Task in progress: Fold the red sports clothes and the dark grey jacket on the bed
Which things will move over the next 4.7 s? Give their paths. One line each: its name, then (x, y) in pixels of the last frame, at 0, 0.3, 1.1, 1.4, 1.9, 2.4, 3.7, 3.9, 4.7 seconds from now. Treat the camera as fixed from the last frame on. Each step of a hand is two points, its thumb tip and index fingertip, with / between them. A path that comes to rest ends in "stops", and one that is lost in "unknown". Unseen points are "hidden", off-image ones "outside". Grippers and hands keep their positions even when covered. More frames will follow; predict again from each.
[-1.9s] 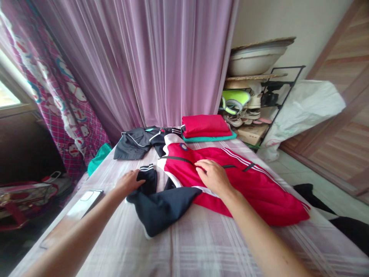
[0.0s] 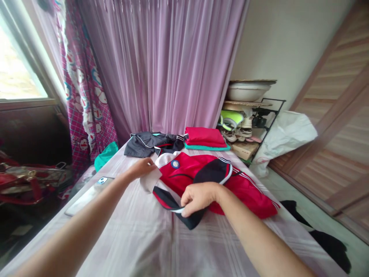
red track jacket with navy sleeves: (202, 178) (202, 183) (193, 182) (182, 168) (186, 169) (188, 170) (185, 176) (185, 178) (199, 188)
left hand: (158, 164)/(154, 166) (149, 175)/(144, 183) (145, 164)/(146, 167) (141, 146)/(140, 150) (137, 178)/(138, 180) (141, 178)/(140, 179) unknown
right hand: (185, 214)/(190, 216) (177, 196)/(180, 203) (162, 148)/(164, 150) (159, 135)/(161, 129) (187, 164)/(187, 161) (203, 173)/(203, 172) (214, 197)/(211, 193) (224, 207)/(216, 199) (222, 167)/(220, 169)

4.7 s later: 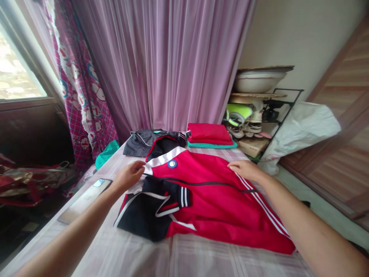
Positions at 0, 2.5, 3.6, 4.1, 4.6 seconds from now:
red track jacket with navy sleeves: (202, 192) (195, 184) (187, 177) (190, 179) (195, 189)
right hand: (228, 168)/(226, 170) (234, 156)/(236, 154) (252, 194)/(252, 186) (247, 196)/(252, 194) (251, 196)/(253, 195)

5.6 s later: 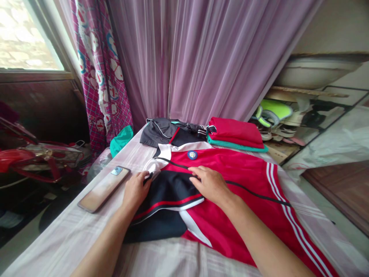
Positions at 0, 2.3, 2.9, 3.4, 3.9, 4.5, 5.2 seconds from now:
red track jacket with navy sleeves: (222, 196) (194, 169) (192, 170) (189, 168) (191, 163) (193, 168) (188, 175)
left hand: (150, 179)/(150, 175) (170, 126)/(170, 122) (163, 207)/(168, 186) (169, 199)/(168, 184) (168, 198)/(168, 184) (148, 186)/(154, 181) (139, 201)/(153, 201)
right hand: (192, 177)/(187, 169) (261, 146)/(263, 150) (268, 206)/(268, 208) (241, 162)/(235, 161) (284, 150)/(273, 151) (291, 220)/(292, 223) (259, 179)/(260, 182)

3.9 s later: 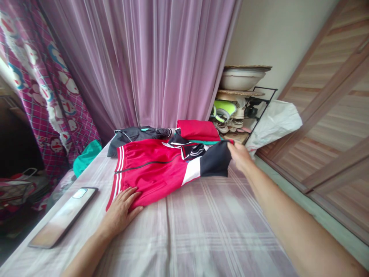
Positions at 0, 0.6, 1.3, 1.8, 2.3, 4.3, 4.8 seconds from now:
red track jacket with navy sleeves: (159, 168) (160, 173) (159, 179) (164, 186) (164, 180) (171, 181) (177, 181)
left hand: (141, 207)/(140, 193) (117, 202)/(124, 194) (109, 220)/(125, 215) (129, 183)/(133, 184) (133, 151)/(132, 153) (111, 192)/(110, 193) (128, 184)/(124, 186)
right hand: (224, 143)/(220, 144) (236, 194)/(238, 196) (217, 169)/(220, 170) (208, 164)/(211, 163) (197, 144)/(201, 149) (220, 167)/(226, 170) (237, 172)/(239, 174)

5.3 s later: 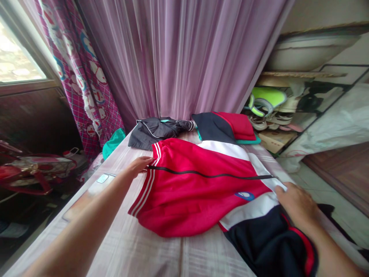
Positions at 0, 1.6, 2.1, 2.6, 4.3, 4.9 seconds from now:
red track jacket with navy sleeves: (202, 183) (185, 186) (188, 184) (189, 183) (185, 176) (189, 182)
left hand: (155, 159)/(155, 161) (136, 156)/(136, 161) (143, 157)/(138, 163) (146, 143)/(144, 146) (136, 161)/(134, 160) (132, 187)/(124, 193)
right hand: (280, 184)/(278, 187) (260, 169)/(259, 167) (249, 155)/(253, 156) (246, 149)/(250, 153) (266, 194)/(269, 190) (287, 226)/(277, 210)

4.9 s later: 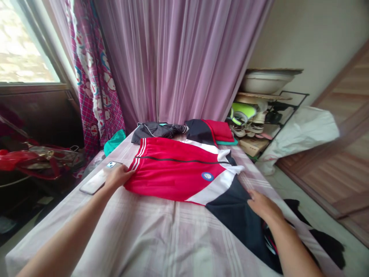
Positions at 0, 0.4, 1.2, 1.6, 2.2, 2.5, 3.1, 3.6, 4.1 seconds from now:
left hand: (136, 171)/(129, 175) (128, 164)/(129, 169) (154, 165)/(154, 160) (158, 172)/(156, 164) (158, 176)/(156, 165) (159, 176)/(157, 167) (160, 177)/(157, 166) (161, 175)/(159, 166) (170, 187)/(171, 186)
right hand: (250, 198)/(245, 190) (235, 171)/(240, 178) (192, 164)/(193, 155) (223, 176)/(225, 169) (184, 160)/(182, 154) (213, 148)/(212, 147) (209, 146)/(215, 141) (208, 177)/(210, 169) (236, 184)/(238, 180)

